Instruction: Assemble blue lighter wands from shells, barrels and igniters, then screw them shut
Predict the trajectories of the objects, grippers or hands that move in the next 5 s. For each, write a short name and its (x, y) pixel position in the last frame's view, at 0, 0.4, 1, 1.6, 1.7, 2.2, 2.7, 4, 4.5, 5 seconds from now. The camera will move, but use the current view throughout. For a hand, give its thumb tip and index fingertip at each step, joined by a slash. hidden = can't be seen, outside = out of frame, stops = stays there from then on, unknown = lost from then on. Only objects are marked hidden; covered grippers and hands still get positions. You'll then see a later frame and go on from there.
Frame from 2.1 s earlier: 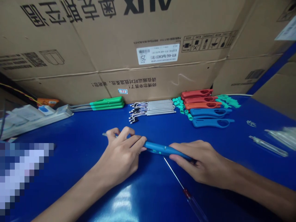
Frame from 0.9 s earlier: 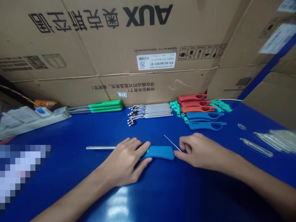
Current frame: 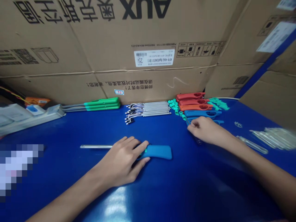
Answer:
blue lighter wand with metal barrel: (136, 149) (135, 149) (135, 150) (136, 149) (135, 150) (138, 150) (139, 155) (143, 157) stops
screwdriver with red and purple handle: (191, 128) (187, 129) (182, 131) (181, 126) (180, 123) (180, 118) (173, 136) (171, 145) (170, 147) (173, 145)
small teal plastic collar: hidden (177, 114) (176, 115) (178, 113) (178, 113) (178, 112) (167, 129) (147, 147) (146, 146) (143, 142)
left hand: (147, 158)/(149, 146) (148, 158)/(149, 146) (147, 157)/(149, 146) (148, 158)/(150, 146) (149, 158)/(150, 147) (150, 160)/(152, 147) (153, 162)/(153, 151) (146, 152)/(149, 147) (142, 149)/(147, 146) (141, 145)/(143, 144)
right hand: (189, 127)/(197, 132) (183, 126)/(192, 135) (179, 128)/(188, 138) (175, 123)/(183, 133) (175, 121)/(181, 130) (174, 121)/(178, 123) (169, 136)/(169, 140) (169, 147)/(166, 149) (169, 148)/(167, 151) (171, 145)/(169, 148)

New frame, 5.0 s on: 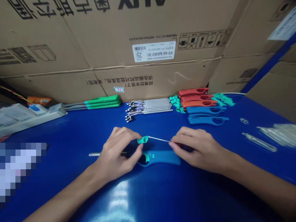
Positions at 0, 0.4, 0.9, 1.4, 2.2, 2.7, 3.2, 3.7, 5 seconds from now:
screwdriver with red and purple handle: (173, 143) (173, 143) (172, 146) (172, 148) (172, 153) (169, 156) (170, 153) (169, 150) (167, 142)
small teal plastic collar: (143, 140) (146, 141) (147, 145) (146, 141) (148, 148) (147, 149) (147, 149) (148, 143) (137, 133)
left hand: (141, 143)/(143, 142) (144, 148)/(144, 148) (150, 152)/(145, 145) (151, 148)/(145, 137) (151, 155)/(149, 149) (152, 156)/(146, 150) (152, 155)/(147, 150) (148, 145)/(149, 143) (141, 137)/(135, 134)
right hand: (172, 143)/(170, 146) (172, 144)/(170, 146) (172, 147)/(170, 150) (171, 149)/(169, 151) (170, 155)/(169, 158) (168, 157)/(170, 164) (168, 155)/(170, 164) (167, 152)/(165, 156) (173, 145)/(171, 144)

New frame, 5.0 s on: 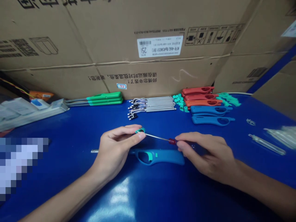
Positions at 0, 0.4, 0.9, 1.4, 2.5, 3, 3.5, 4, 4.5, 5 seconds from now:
screwdriver with red and purple handle: (172, 141) (171, 141) (172, 141) (172, 139) (169, 145) (170, 147) (169, 147) (170, 147) stops
left hand: (145, 135)/(139, 132) (145, 135)/(138, 133) (143, 136)/(139, 133) (145, 138)/(139, 133) (147, 135)/(142, 134) (148, 136)/(143, 135) (149, 139)/(142, 136) (148, 139)/(140, 138) (149, 138)/(141, 138) (149, 140)/(140, 135)
right hand: (178, 144)/(176, 144) (178, 147)/(177, 144) (176, 145)/(173, 146) (174, 144)/(175, 144) (170, 151)/(170, 151) (170, 151)/(169, 154) (170, 147)/(170, 156) (170, 152)/(169, 152) (169, 154)/(171, 151) (169, 151)/(170, 156)

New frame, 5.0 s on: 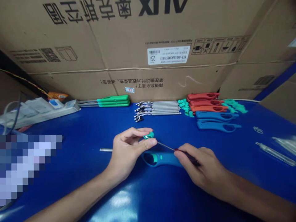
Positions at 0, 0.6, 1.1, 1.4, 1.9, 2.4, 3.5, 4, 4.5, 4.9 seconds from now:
blue lighter wand with metal barrel: (150, 156) (150, 156) (150, 156) (150, 156) (150, 156) (150, 156) (150, 156) (150, 156) (152, 152) (160, 153)
screwdriver with red and purple handle: (177, 151) (177, 151) (173, 155) (171, 153) (170, 153) (168, 149) (179, 131) (177, 137) stops
small teal plastic collar: (149, 135) (149, 135) (148, 135) (146, 133) (144, 131) (142, 130) (134, 123) (136, 125) (138, 144) (150, 151)
left hand: (156, 141)/(148, 136) (155, 137)/(154, 131) (153, 138)/(153, 131) (152, 136)/(150, 129) (151, 133)/(151, 129) (150, 131)/(149, 127) (142, 124)/(141, 121) (144, 126)/(140, 125) (146, 151)/(147, 150) (153, 152)/(155, 151)
right hand: (175, 154)/(175, 159) (175, 156)/(172, 159) (172, 162)/(170, 165) (173, 163)/(167, 154) (172, 162)/(174, 167) (170, 158)/(170, 151) (182, 133)/(183, 145) (177, 145)/(175, 140) (174, 158)/(174, 152) (174, 160)/(167, 148)

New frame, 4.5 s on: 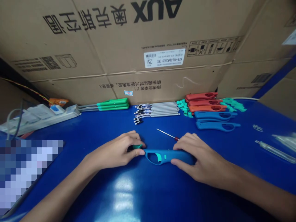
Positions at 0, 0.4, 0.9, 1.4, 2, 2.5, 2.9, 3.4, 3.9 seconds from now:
blue lighter wand with metal barrel: (152, 154) (160, 155) (168, 141) (169, 137) (168, 138) (168, 138) (168, 137) stops
small teal plastic collar: (138, 147) (150, 153) (125, 122) (126, 119) (126, 122) (128, 121) (128, 119) (132, 121) (133, 121)
left hand: (146, 153)/(148, 152) (153, 154)/(155, 152) (135, 126)/(138, 120) (132, 121)/(128, 115) (133, 124)/(132, 118) (130, 125)/(132, 115) (131, 124)/(130, 114) (135, 127)/(131, 117) (135, 127)/(134, 116)
right hand: (174, 159)/(174, 153) (174, 161)/(167, 149) (180, 149)/(176, 147) (180, 145)/(176, 144) (180, 146)/(175, 146) (180, 146)/(175, 144) stops

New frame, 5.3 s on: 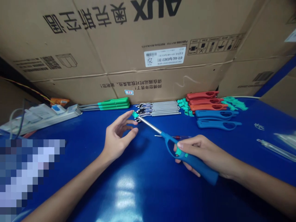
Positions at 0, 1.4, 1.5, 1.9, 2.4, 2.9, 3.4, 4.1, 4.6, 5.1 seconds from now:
blue lighter wand with metal barrel: (168, 139) (164, 145) (164, 144) (163, 144) (160, 141) (157, 142) (158, 146) (160, 154) (160, 159) (160, 158)
small teal plastic collar: (135, 115) (147, 133) (147, 133) (146, 133) (143, 131) (147, 137) (149, 141) (150, 149) (151, 154) (149, 151)
left hand: (139, 128)/(133, 111) (151, 139)/(154, 130) (151, 140)/(154, 132) (150, 137)/(151, 136) (148, 133)/(147, 137) (152, 138)/(150, 144) (157, 144)/(152, 149) (159, 153)/(150, 161) (159, 160)/(148, 169) (157, 158)/(147, 171)
right hand: (176, 143)/(179, 162) (173, 153)/(176, 166) (173, 153)/(176, 165) (173, 165)/(169, 147) (176, 160)/(171, 146) (175, 158)/(166, 144) (176, 161)/(165, 146) (178, 170)/(168, 154) (182, 172)/(169, 171) (181, 154)/(184, 182)

